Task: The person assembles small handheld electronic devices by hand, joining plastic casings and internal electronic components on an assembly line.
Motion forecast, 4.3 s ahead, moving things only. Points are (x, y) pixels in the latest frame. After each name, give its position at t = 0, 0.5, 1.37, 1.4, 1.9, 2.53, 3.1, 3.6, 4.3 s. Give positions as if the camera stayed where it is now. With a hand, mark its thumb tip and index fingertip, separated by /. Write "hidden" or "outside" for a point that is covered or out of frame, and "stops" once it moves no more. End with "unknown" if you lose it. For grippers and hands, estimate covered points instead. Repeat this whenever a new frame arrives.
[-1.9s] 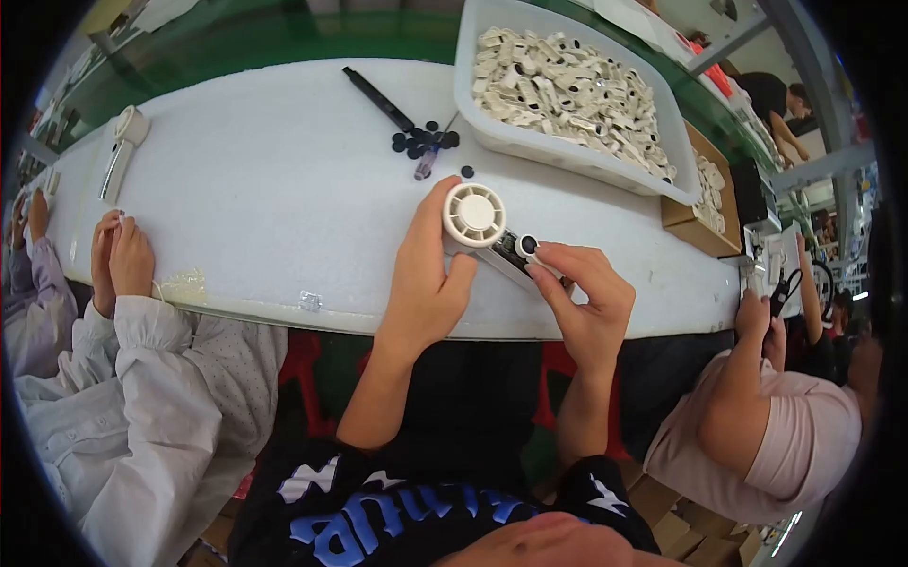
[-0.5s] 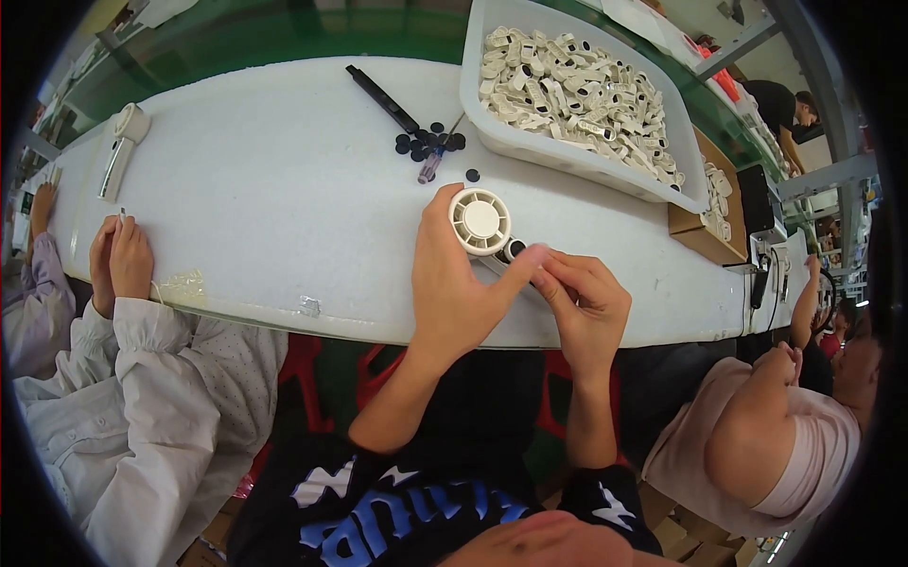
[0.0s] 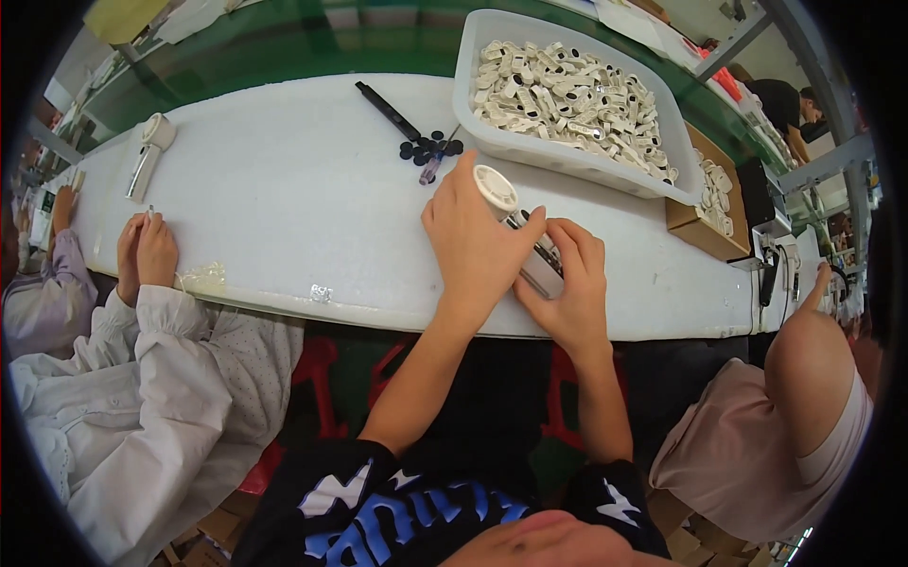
white handheld fan: (516, 227) (514, 220) (502, 216) (503, 216) (504, 202) (510, 219) (515, 221) (510, 215) (509, 224)
left hand: (532, 211)/(471, 154) (523, 208)/(481, 157) (494, 194)/(477, 164) (494, 194)/(477, 163) (502, 183)/(476, 155) (527, 213)/(478, 160) (515, 217)/(487, 155) (494, 229)/(525, 186) (493, 242)/(525, 209)
right hand: (526, 258)/(549, 224) (514, 272)/(542, 234) (508, 260)/(519, 233) (508, 260)/(519, 232) (502, 251)/(521, 226) (515, 263)/(544, 237) (516, 261)/(550, 229) (525, 263)/(551, 240) (520, 260)/(540, 231)

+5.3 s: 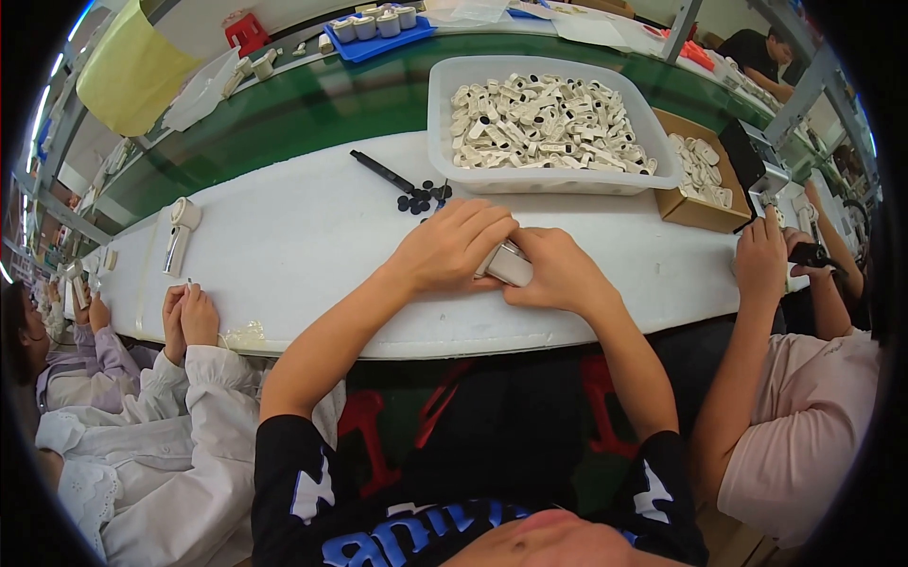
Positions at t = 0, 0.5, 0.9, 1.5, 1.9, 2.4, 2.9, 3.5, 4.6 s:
white handheld fan: (497, 258) (497, 264) (490, 309) (484, 332) (485, 326) (494, 295) (519, 275) (519, 270) (489, 363)
white switch cover with black dial: hidden hidden (517, 306) (510, 349) (508, 350) (507, 301) (527, 263) (529, 267) (504, 380)
left hand: (497, 275)/(511, 226) (485, 266)/(507, 237) (487, 330)/(460, 269) (493, 360)/(467, 316) (499, 360)/(465, 324) (495, 304)/(480, 267) (500, 290)/(518, 247) (499, 294)/(520, 253) (497, 384)/(418, 279)
right hand: (509, 287)/(512, 251) (505, 285)/(519, 254) (512, 328)/(529, 292) (521, 361)/(525, 315) (524, 360)/(522, 317) (519, 328)/(529, 292) (532, 303)/(546, 268) (532, 305)/(547, 278) (512, 386)/(532, 339)

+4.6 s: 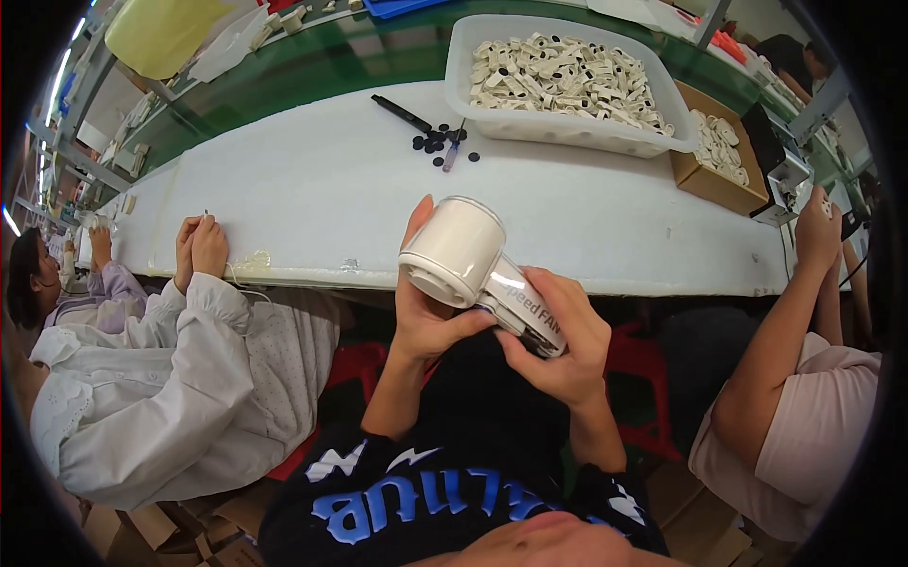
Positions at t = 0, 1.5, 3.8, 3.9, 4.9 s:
white handheld fan: (482, 276) (161, 168) stops
left hand: (494, 316)/(425, 206) (155, 501)/(167, 457) (194, 487)/(191, 495) (210, 496)/(202, 500) (289, 565)/outside
right hand: (510, 324)/(534, 270) (540, 104)/(531, 93) (501, 101)/(500, 96) stops

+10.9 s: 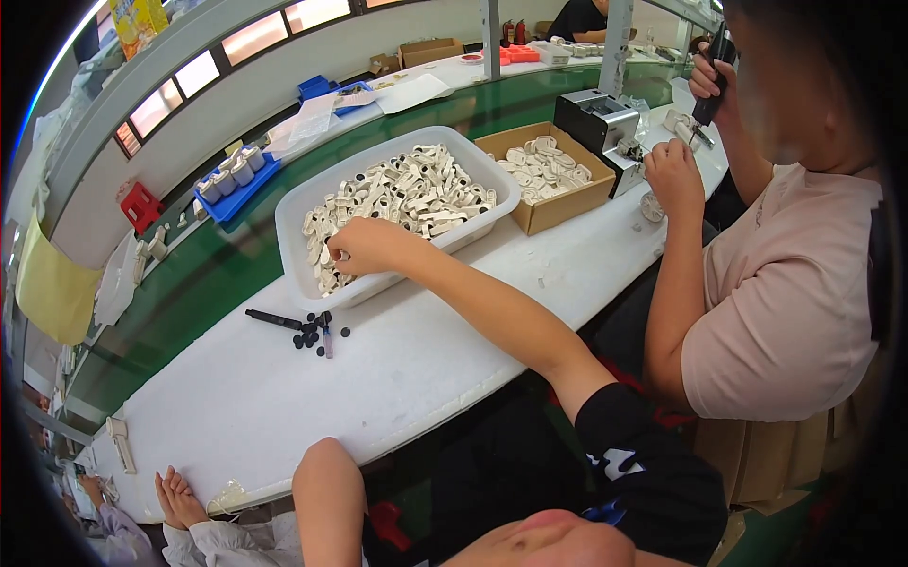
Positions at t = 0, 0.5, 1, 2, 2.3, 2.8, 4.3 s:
white handheld fan: (651, 206) (651, 206) (651, 206) (651, 206) (651, 206) (651, 206) (401, 364)
white switch cover with black dial: hidden hidden hidden hidden hidden (346, 246) (519, 320)
right hand: (342, 266)/(341, 261) (342, 267)/(341, 262) (342, 266)/(341, 261) (344, 266)/(344, 261) (341, 265)/(341, 261) (330, 255)/(330, 250) (506, 326)/(510, 320)

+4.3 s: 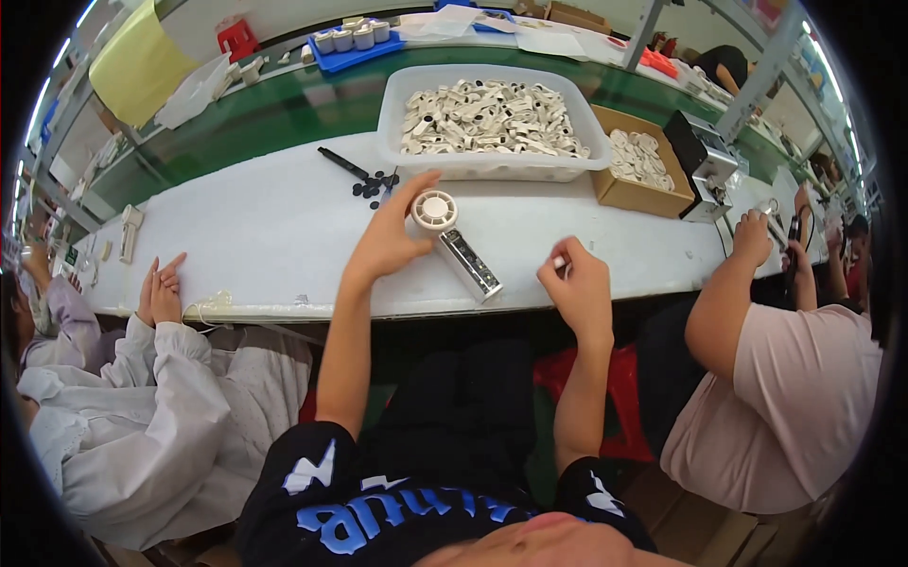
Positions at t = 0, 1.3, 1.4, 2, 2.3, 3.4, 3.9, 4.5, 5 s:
white handheld fan: (451, 238) (449, 234) (449, 236) (456, 242) (459, 243) (447, 237) (461, 235) (478, 232) (477, 232)
white switch cover with black dial: (560, 265) (474, 251) (472, 251) (474, 251) (475, 252) (468, 252) (479, 242) (492, 238) (487, 240)
left hand: (431, 249)/(439, 184) (431, 270)/(420, 209) (432, 272)/(421, 209) (435, 270)/(421, 209) (434, 274)/(420, 210) (439, 264)/(417, 206) (452, 235)/(434, 193) (463, 223)/(455, 183) (458, 223)/(449, 183)
right hand: (547, 264)/(553, 262) (477, 268)/(477, 251) (478, 267)/(477, 249) (481, 266)/(478, 248) (480, 269)/(480, 249) (474, 267)/(481, 252) (474, 296)/(494, 246) (482, 288)/(505, 261) (479, 289)/(500, 266)

